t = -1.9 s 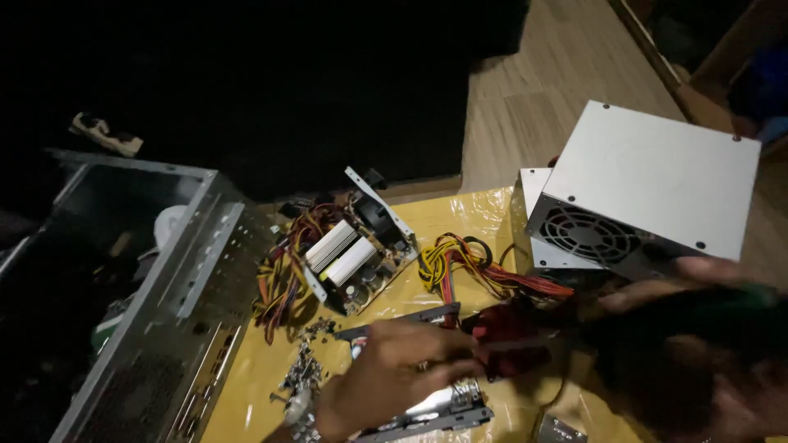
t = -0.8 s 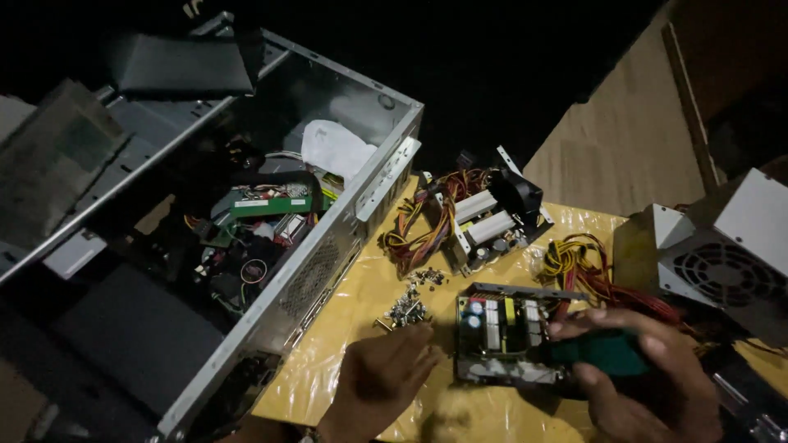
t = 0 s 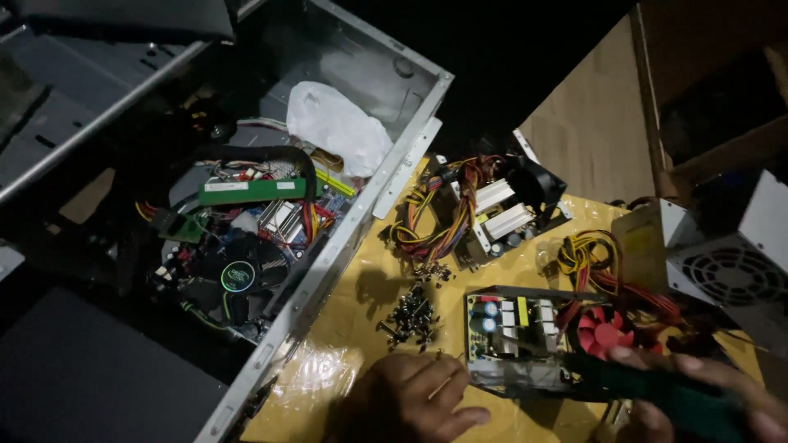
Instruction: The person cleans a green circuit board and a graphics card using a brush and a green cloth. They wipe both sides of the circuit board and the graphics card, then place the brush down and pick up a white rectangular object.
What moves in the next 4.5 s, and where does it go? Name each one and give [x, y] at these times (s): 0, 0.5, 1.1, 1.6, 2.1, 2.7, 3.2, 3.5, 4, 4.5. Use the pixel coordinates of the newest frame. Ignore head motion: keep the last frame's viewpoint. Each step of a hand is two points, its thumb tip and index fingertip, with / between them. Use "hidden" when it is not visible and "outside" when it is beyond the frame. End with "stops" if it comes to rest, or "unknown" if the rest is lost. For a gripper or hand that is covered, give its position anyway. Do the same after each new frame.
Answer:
green-handled screwdriver: [628, 384] [736, 376] [734, 361] [695, 359] [725, 364] [700, 354] [732, 335] [696, 336] [699, 340] [691, 341]
green circuit board with heatsinks: [517, 330] [480, 316] [528, 338] [541, 344] [543, 344] [549, 345] [550, 345] [549, 345] [550, 345] [557, 348]
metal power supply tray: [523, 359] [487, 337] [539, 366] [553, 374] [555, 373] [562, 376] [563, 374] [563, 375] [564, 375] [573, 380]
left hand: [493, 411]/[464, 379] [477, 370]/[487, 359] [509, 389]/[508, 374] [524, 398]/[518, 384] [524, 399]/[520, 383] [530, 398]/[527, 383] [528, 397]/[527, 380] [526, 396]/[527, 380] [527, 395]/[526, 381] [536, 400]/[532, 386]
right hand: [661, 400]/[674, 360] [749, 369]/outside [699, 370]/outside [661, 368]/[752, 359] [683, 375]/[787, 366] [649, 350]/[733, 339] [691, 330]/[745, 325] [654, 335]/[708, 334] [659, 336]/[711, 346] [656, 331]/[689, 325]

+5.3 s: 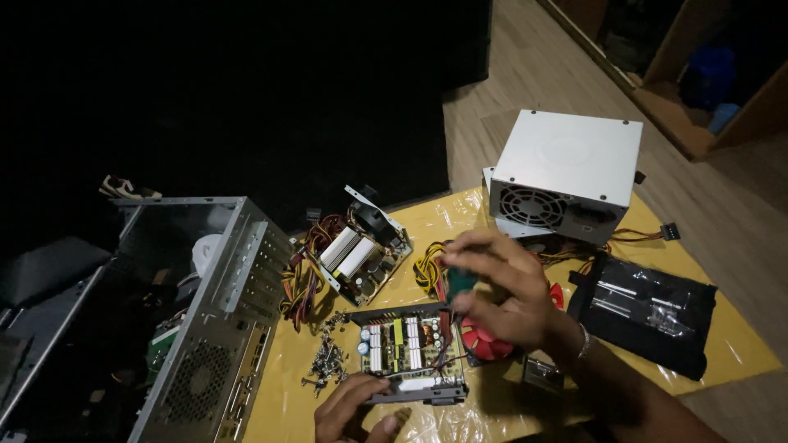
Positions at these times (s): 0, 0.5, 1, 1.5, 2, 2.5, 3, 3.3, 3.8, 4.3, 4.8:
green-handled screwdriver: [459, 283] [461, 296] [463, 309] [461, 307] [464, 300] [460, 301] [464, 295] [462, 296] [473, 287] [520, 310] [463, 348]
green circuit board with heatsinks: [408, 346] [473, 385] [473, 385] [473, 385] [473, 385] [473, 385] [473, 385] [473, 385] [473, 385] [400, 360] [412, 344]
metal power supply tray: [411, 368] [450, 400] [450, 400] [450, 400] [450, 400] [450, 400] [450, 400] [450, 400] [450, 400] [416, 382] [421, 366]
left hand: [392, 408]/[389, 380] [410, 344]/[411, 319] [465, 322]/[464, 304] [473, 314]/[464, 306] [484, 317]/[467, 305] [473, 314]/[469, 303] [467, 311]/[455, 312] [475, 319]/[468, 309] [388, 370]/[377, 347] [428, 402]/[409, 369] [380, 404]/[375, 396]
right hand: [460, 289]/[449, 258] [463, 304]/[456, 271] [461, 331]/[454, 287] [465, 318]/[456, 282] [463, 315]/[462, 269] [457, 320]/[462, 276] [454, 317]/[464, 268] [459, 318]/[460, 273] [465, 299]/[468, 259] [539, 307]/[561, 246] [491, 342]/[512, 280]

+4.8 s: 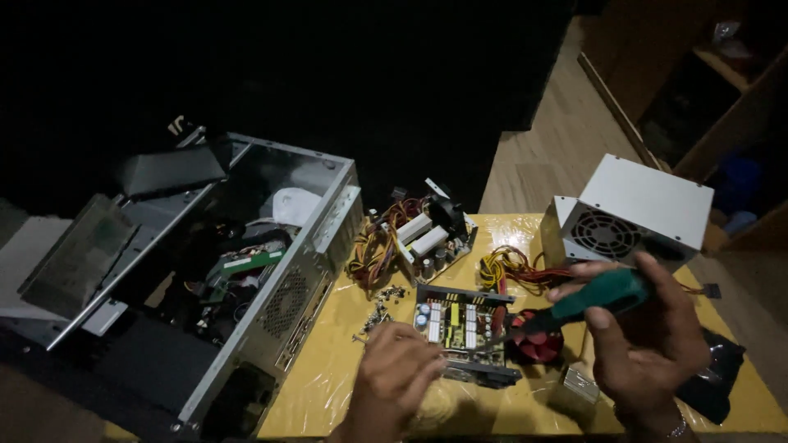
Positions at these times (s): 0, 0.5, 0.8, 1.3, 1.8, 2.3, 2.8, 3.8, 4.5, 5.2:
green-handled screwdriver: [566, 309] [488, 284] [463, 283] [444, 313] [439, 306] [441, 305] [438, 295] [436, 302] [439, 312] [435, 318]
green circuit board with heatsinks: [461, 326] [461, 326] [455, 331] [465, 350] [462, 350] [460, 352] [459, 357] [456, 378] stops
metal power supply tray: [465, 351] [465, 351] [463, 352] [476, 374] [474, 374] [471, 376] [471, 382] [470, 399] stops
left hand: [442, 361]/[439, 353] [386, 341]/[382, 331] [427, 383]/[428, 383] [476, 415]/[467, 411] stops
right hand: [590, 310]/[632, 257] [494, 290]/[515, 248] [472, 289]/[490, 248] [444, 332]/[451, 292] [440, 324]/[442, 284] [421, 321]/[440, 277] [427, 311]/[429, 279] [439, 311]/[429, 279] [430, 332]/[432, 292] [431, 334]/[427, 300]

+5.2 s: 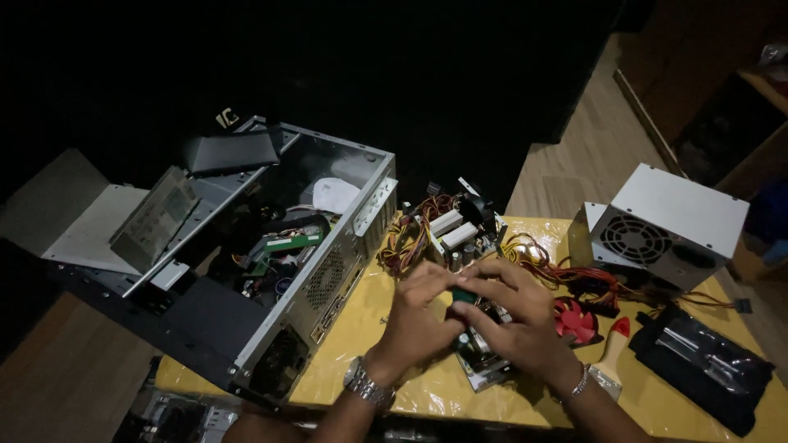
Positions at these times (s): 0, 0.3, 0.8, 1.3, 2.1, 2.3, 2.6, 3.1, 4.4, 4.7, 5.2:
green-handled screwdriver: [463, 297] [465, 292] [464, 295] [484, 294] [674, 324] [685, 353] [649, 340] [622, 330] [618, 338] stops
green circuit board with heatsinks: [483, 348] [483, 348] [483, 348] [483, 348] [483, 348] [483, 348] [519, 320] [540, 322] [551, 315] [569, 315] [567, 319]
metal power supply tray: [492, 369] [492, 369] [492, 369] [492, 369] [492, 369] [492, 369] [522, 341] [532, 347] [494, 346] [499, 351] [499, 367]
left hand: [471, 304]/[468, 282] [469, 307]/[470, 282] [463, 306]/[465, 291] [435, 321]/[431, 297] [459, 345]/[453, 315] [474, 359]/[477, 312] [476, 362]/[487, 321] [490, 352]/[488, 332] [530, 311]/[521, 311] [549, 301]/[537, 298] [573, 289]/[543, 285]
right hand: [459, 308]/[458, 276] [460, 309]/[461, 284] [457, 307]/[457, 276] [473, 309]/[478, 274] [751, 337]/[773, 349] [741, 358]/[782, 376] [686, 350]/[720, 353] [646, 343]/[665, 338] [521, 374]/[549, 327] [544, 373]/[565, 321] [553, 327]/[565, 294]

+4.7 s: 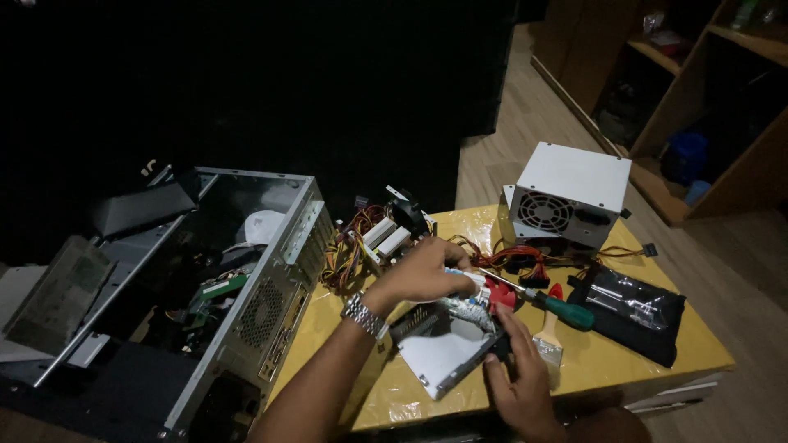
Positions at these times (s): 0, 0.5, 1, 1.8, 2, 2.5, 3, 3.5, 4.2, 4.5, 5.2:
green circuit board with heatsinks: [468, 304] [474, 306] [472, 290] [458, 278] [458, 277] [458, 282] [460, 282] [454, 287] [459, 281] stops
wooden paintbrush with red tip: [548, 337] [548, 337] [548, 337] [538, 339] [544, 361] [564, 340] [417, 322] [418, 277] [407, 303] [457, 323] [425, 302]
left hand: [476, 290]/[464, 290] [495, 273]/[466, 277] [464, 281]/[466, 252] [455, 252]/[446, 271] [454, 253]/[459, 264] [441, 251]/[457, 239] [437, 250]/[461, 246] [439, 253]/[458, 243] [440, 254]/[457, 245] [438, 254]/[457, 246] [436, 252]/[460, 251]
right hand: [491, 359]/[499, 305] [486, 314]/[491, 279] [486, 297]/[484, 296] [544, 367]/[554, 366] [570, 385]/[567, 365] [572, 359]/[568, 338] [465, 347]/[452, 335] [461, 304]/[455, 291] [452, 325]/[444, 320] [489, 335]/[477, 321] [469, 313]/[457, 294]

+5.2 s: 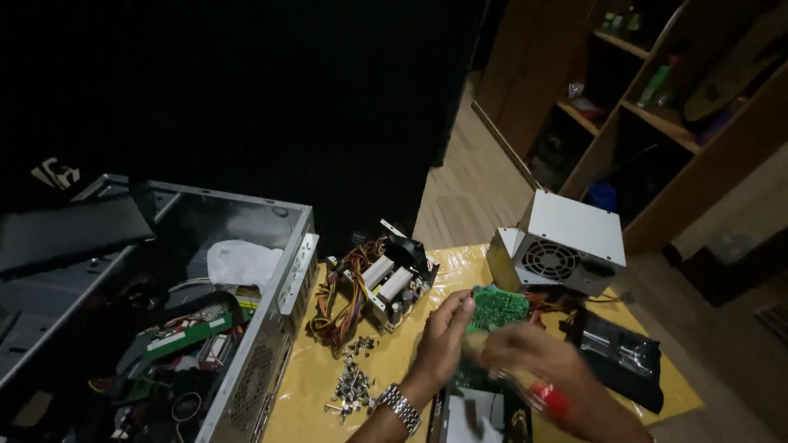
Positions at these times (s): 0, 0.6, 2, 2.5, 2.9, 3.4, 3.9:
wooden paintbrush with red tip: [512, 372] [499, 407] [541, 372] [527, 369] [543, 342] [518, 374] [496, 424]
left hand: [469, 299]/[482, 296] [475, 305]/[481, 295] [476, 305]/[482, 296] [474, 307]/[484, 297] [467, 304]/[481, 295] [472, 306]/[483, 298] [483, 310]/[488, 302]
right hand: [505, 368]/[490, 346] [489, 419]/[470, 396] [538, 369]/[519, 356] [516, 358]/[508, 349] [510, 340]/[506, 322] [500, 381]/[486, 365] [491, 427]/[470, 400]

